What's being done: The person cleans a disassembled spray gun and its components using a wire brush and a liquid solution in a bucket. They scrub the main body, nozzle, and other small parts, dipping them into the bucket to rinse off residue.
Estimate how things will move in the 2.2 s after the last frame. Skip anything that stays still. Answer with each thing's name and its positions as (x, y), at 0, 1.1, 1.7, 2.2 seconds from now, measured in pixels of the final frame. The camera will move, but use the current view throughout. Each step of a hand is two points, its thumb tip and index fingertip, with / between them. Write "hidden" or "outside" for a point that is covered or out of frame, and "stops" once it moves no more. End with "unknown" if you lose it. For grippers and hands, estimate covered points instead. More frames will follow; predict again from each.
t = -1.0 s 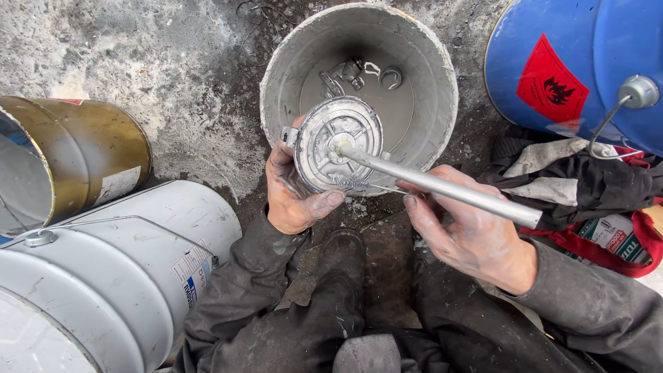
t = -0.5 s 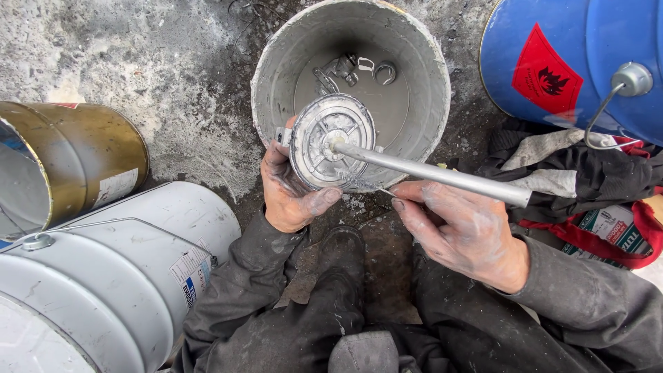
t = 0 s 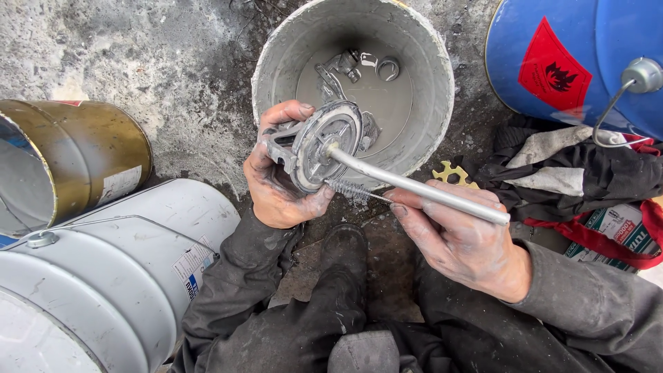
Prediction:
metal spray gun cup lid with siphon tube: (327, 148) (328, 160) (311, 135) (308, 125)
small wire brush: (373, 196) (366, 208) (390, 184) (404, 166)
left hand: (331, 188)/(305, 137) (335, 192)/(271, 173) (327, 172)/(281, 133) (323, 173)/(297, 152)
right hand: (400, 206)/(394, 194) (394, 210)/(388, 208) (415, 202)/(408, 199) (430, 179)/(427, 171)

